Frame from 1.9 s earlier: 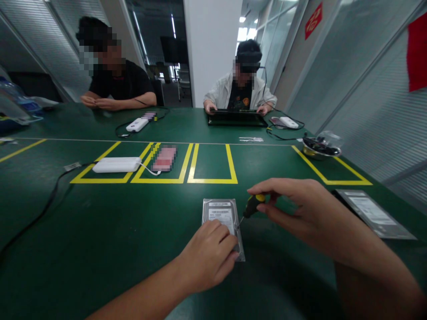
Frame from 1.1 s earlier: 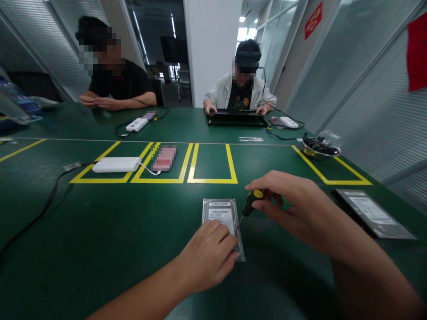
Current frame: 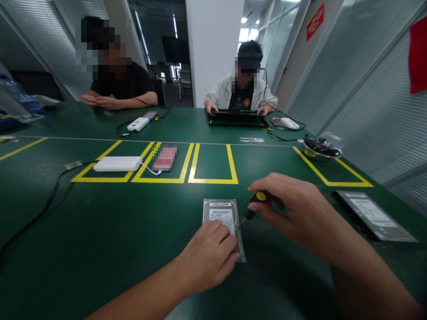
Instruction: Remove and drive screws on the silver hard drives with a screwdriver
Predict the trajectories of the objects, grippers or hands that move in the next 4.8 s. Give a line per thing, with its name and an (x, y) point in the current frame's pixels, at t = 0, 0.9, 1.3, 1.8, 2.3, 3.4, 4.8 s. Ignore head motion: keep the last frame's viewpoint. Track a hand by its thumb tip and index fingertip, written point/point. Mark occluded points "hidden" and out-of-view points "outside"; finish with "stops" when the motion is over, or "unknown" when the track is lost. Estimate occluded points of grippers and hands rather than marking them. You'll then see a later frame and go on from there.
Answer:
right hand: (254, 203)/(252, 198) (261, 199)/(250, 197) (262, 202)/(247, 192) (256, 203)/(252, 197) (257, 202)/(252, 194) (261, 197)/(252, 191) (254, 204)/(247, 194)

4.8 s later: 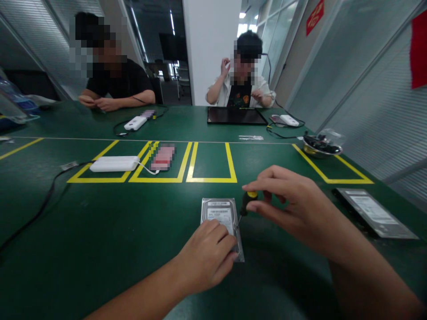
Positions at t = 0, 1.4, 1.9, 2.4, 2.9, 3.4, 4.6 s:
right hand: (252, 204)/(245, 193) (262, 198)/(247, 185) (255, 201)/(249, 196) (262, 199)/(248, 193) (262, 199)/(247, 194) (260, 201)/(247, 192) (264, 199)/(248, 197)

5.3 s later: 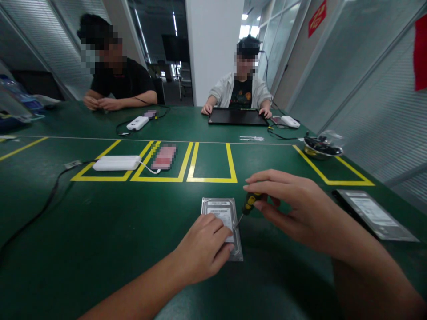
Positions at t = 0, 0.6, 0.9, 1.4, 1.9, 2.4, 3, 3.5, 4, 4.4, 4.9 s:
left hand: (231, 247)/(231, 242) (232, 246)/(231, 242) (232, 246)/(231, 242) (234, 234)/(236, 224) (236, 234)/(237, 224) (237, 234)/(236, 223) (237, 234)/(237, 222) (237, 235)/(238, 223) (237, 234)/(238, 224) (237, 235)/(238, 225) (232, 238)/(231, 219)
right hand: (259, 202)/(245, 195) (252, 202)/(248, 198) (248, 201)/(252, 199) (252, 208)/(246, 204) (251, 203)/(246, 202) (253, 204)/(245, 202) (257, 207)/(247, 204) (251, 207)/(246, 203) (254, 199)/(246, 193) (253, 202)/(242, 196) (250, 199)/(240, 194)

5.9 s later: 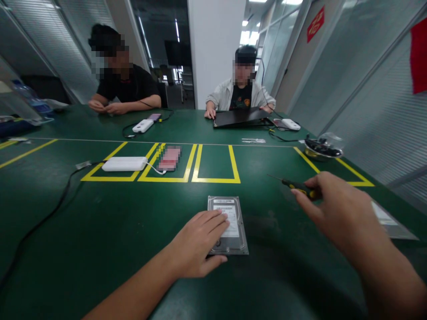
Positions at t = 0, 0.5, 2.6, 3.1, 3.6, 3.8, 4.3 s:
black and yellow screwdriver: (295, 186) (296, 208) (295, 194) stops
left hand: (222, 260)/(232, 224) (222, 260)/(232, 225) (223, 261)/(233, 225) (223, 260)/(234, 225) (223, 257)/(233, 223) (224, 255)/(234, 221) (230, 242)/(229, 227)
right hand: (300, 188)/(310, 190) (298, 213)/(306, 213) unknown

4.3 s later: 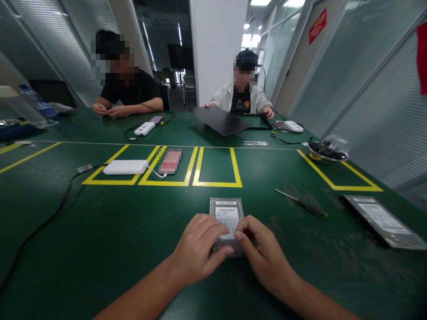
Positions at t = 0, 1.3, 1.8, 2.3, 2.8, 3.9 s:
left hand: (232, 252)/(231, 235) (216, 237)/(224, 230) (212, 227)/(213, 230) (208, 222)/(210, 225) (207, 235)/(209, 238) (209, 247)/(212, 252)
right hand: (237, 230)/(237, 240) (235, 257)/(221, 229) (228, 256)/(224, 242) (227, 253)/(222, 238) (228, 251)/(223, 237) (230, 249)/(223, 236)

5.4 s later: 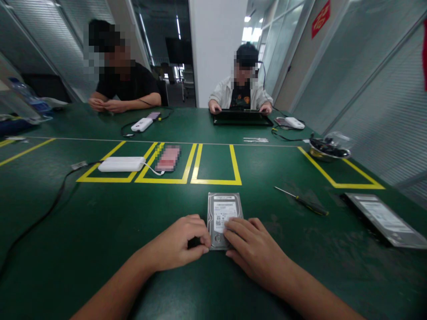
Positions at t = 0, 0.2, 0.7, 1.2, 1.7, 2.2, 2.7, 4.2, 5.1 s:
black and yellow screwdriver: (303, 201) (303, 201) (301, 199) (302, 196) (297, 191) (232, 221) (220, 221) (222, 221) (220, 224)
right hand: (229, 250)/(222, 236) (232, 244)/(226, 232) (310, 201)/(311, 198) (315, 201)/(311, 199) (318, 182)/(312, 173) (251, 212)/(239, 188) (229, 223)/(219, 203) (229, 223)/(219, 206) (227, 228)/(218, 212)

